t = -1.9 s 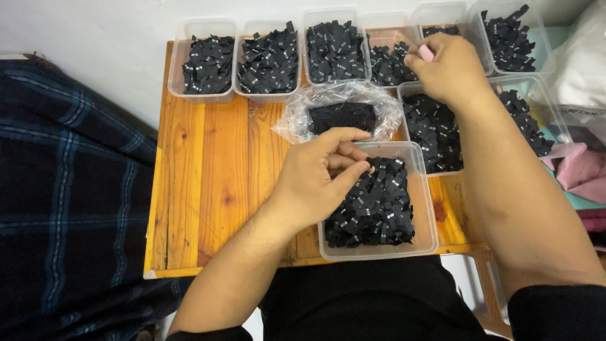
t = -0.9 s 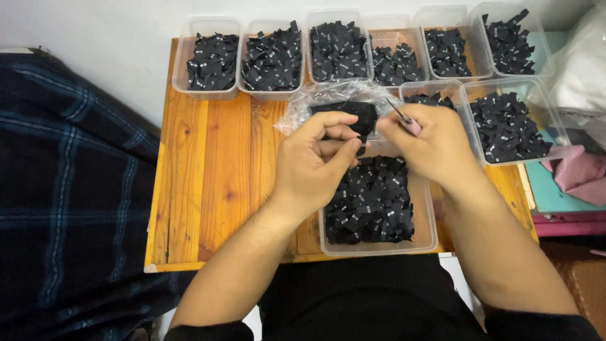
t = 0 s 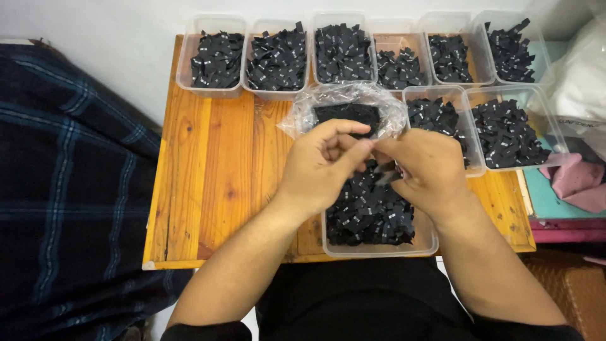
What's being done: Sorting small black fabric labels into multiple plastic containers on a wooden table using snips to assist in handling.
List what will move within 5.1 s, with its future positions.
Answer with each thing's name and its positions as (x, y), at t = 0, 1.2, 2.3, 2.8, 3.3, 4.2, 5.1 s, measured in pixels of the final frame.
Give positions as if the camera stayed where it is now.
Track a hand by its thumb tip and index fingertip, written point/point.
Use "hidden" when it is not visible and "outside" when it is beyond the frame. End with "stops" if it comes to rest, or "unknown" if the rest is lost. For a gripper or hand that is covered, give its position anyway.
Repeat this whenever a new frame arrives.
pink-handled thread snips: (399, 170) (446, 133) (433, 139) (402, 147) (387, 154) (381, 145) (410, 143)
small black fabric label: (372, 141) (389, 144) (381, 148) (364, 134) (362, 136) (363, 132) (371, 143)
left hand: (368, 148)/(369, 130) (365, 147)/(369, 129) (376, 151)/(376, 145) (361, 137)/(365, 130) (366, 139)/(367, 135) (366, 132)/(367, 129) (374, 148)/(370, 140)
right hand: (384, 151)/(370, 145) (399, 144)/(403, 138) (390, 143)/(393, 138) (404, 150)/(374, 148) (387, 156)/(374, 159) (385, 143)/(373, 160) (378, 155)/(380, 148)

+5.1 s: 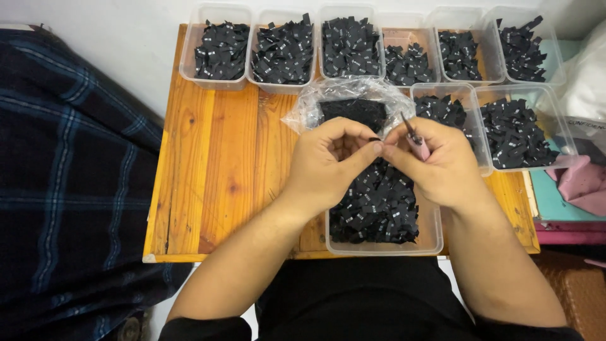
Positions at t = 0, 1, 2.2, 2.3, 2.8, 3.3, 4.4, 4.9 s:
pink-handled thread snips: (416, 141) (393, 142) (388, 148) (388, 147) (414, 126) (421, 61) (414, 83) (421, 145)
small black fabric label: (376, 140) (361, 134) (364, 136) (364, 136) (376, 135) (380, 81) hidden hidden
left hand: (379, 145)/(376, 137) (363, 134)/(366, 134) (365, 136)/(367, 138) (367, 136)/(368, 136) (376, 141)/(374, 123) (379, 193)/(392, 180) (377, 166)/(383, 150) (379, 165)/(378, 155)
right hand: (382, 152)/(385, 146) (396, 143)/(380, 142) (389, 144)/(381, 142) (390, 143)/(385, 135) (387, 132)/(389, 127) (395, 64)/(400, 73) (394, 91)/(389, 99) (391, 154)/(393, 158)

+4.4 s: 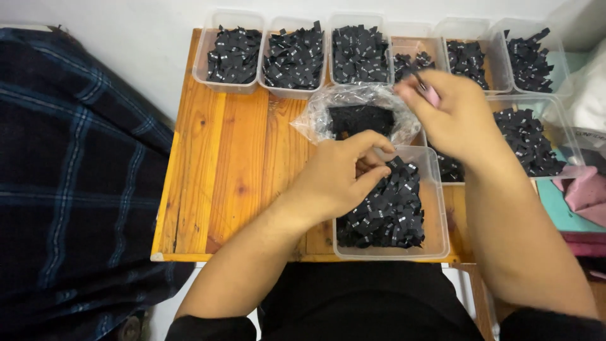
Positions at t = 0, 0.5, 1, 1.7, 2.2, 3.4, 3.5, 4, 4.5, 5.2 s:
pink-handled thread snips: (425, 89) (431, 150) (434, 156) (439, 157) (442, 158) (427, 183) (427, 184) (425, 181) (421, 170) (420, 170)
small black fabric label: (390, 164) (393, 162) (399, 164) (402, 158) (402, 159) (405, 164) (404, 163) (404, 164) (400, 157) (403, 158)
left hand: (388, 169)/(394, 154) (389, 168)/(389, 159) (399, 169)/(402, 167) (399, 162)/(405, 153) (397, 159)/(401, 160) (398, 163)/(399, 166) (398, 164)/(399, 166) (398, 162)/(399, 164) (394, 154)/(394, 152) (400, 159)/(397, 155)
right hand: (405, 96)/(400, 105) (400, 158)/(403, 162) (403, 163)/(403, 170) (406, 163)/(409, 164) (408, 160)/(412, 165) (407, 183)/(405, 178) (410, 181)/(408, 179) (407, 176)/(404, 184) (411, 168)/(407, 175) (406, 163)/(401, 171)

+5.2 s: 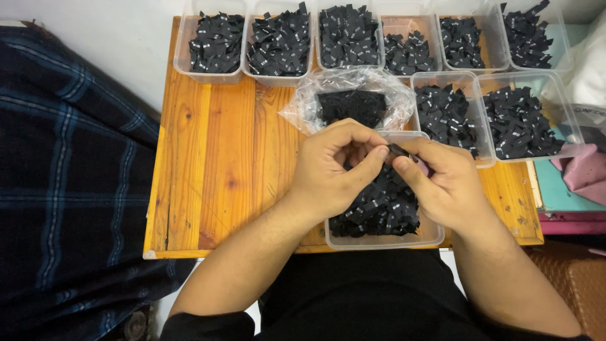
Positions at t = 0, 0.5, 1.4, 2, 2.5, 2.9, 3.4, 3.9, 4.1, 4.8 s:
pink-handled thread snips: (410, 158) (410, 157) (399, 151) (389, 138) (379, 134) (382, 132) (412, 126) (388, 135) stops
small black fabric label: (390, 147) (390, 146) (382, 141) (373, 127) (367, 124) (369, 120) (376, 118) (374, 122) stops
left hand: (387, 148)/(385, 144) (385, 146)/(385, 144) (378, 139)/(381, 140) (370, 126)/(373, 128) (360, 119)/(366, 117) (363, 122)/(368, 117) (367, 124)/(373, 118) (373, 124)/(376, 121) (373, 126)/(375, 123) (375, 128)/(377, 126)
right hand: (395, 152)/(391, 160) (394, 150)/(387, 160) (389, 148)/(389, 159) (381, 128)/(376, 145) (377, 125)/(369, 143) (378, 118)/(369, 140) (396, 126)/(388, 129) (394, 133)/(377, 140) stops

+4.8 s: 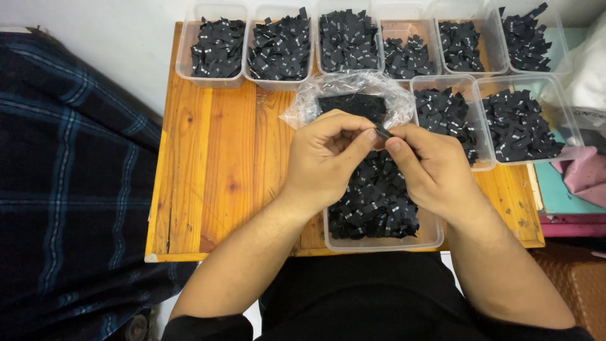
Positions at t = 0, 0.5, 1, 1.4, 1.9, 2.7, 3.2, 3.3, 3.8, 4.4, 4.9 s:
pink-handled thread snips: (388, 136) (384, 132) (417, 115) (411, 108) (394, 35) (383, 58) (433, 87) (446, 94) (432, 161) (426, 167) (434, 162)
left hand: (375, 131)/(378, 129) (372, 126)/(375, 125) (367, 126)/(370, 115) (363, 119)/(366, 104) (324, 101)/(325, 89) (353, 125)/(364, 126) (342, 178)/(355, 191) (349, 178)/(356, 193) (382, 155)/(391, 147) (384, 152)/(384, 137) (396, 164)/(402, 149)
right hand: (394, 135)/(379, 142) (388, 129)/(376, 141) (394, 117)/(390, 117) (381, 114)/(381, 110) (378, 47)/(381, 51) (369, 63)/(368, 30) (416, 86)/(409, 64) (426, 91)/(421, 67) (390, 173)/(389, 148) (393, 165)/(394, 160) (393, 166)/(395, 162)

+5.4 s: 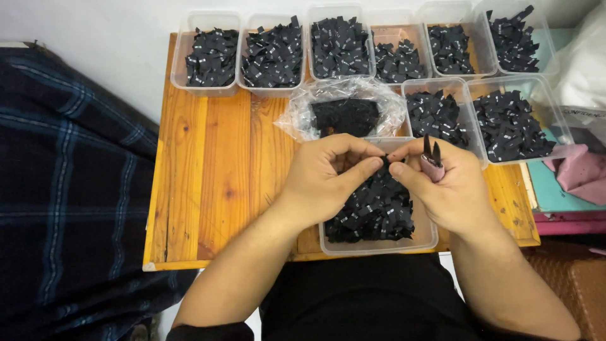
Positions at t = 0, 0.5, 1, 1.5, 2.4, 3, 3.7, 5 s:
pink-handled thread snips: (431, 162) (431, 161) (432, 159) (432, 156) (403, 174) (407, 179) (405, 181) (393, 168)
left hand: (380, 162)/(383, 153) (383, 162)/(387, 150) (381, 164)/(387, 155) (382, 164)/(387, 156) (373, 161)/(375, 159) (375, 164)/(376, 164) stops
right hand: (394, 166)/(394, 157) (392, 165)/(394, 157) (393, 163)/(395, 164) (393, 160)/(394, 160) (397, 170)/(378, 169) (395, 177)/(381, 172) (393, 176)/(380, 176) (390, 166)/(379, 163)

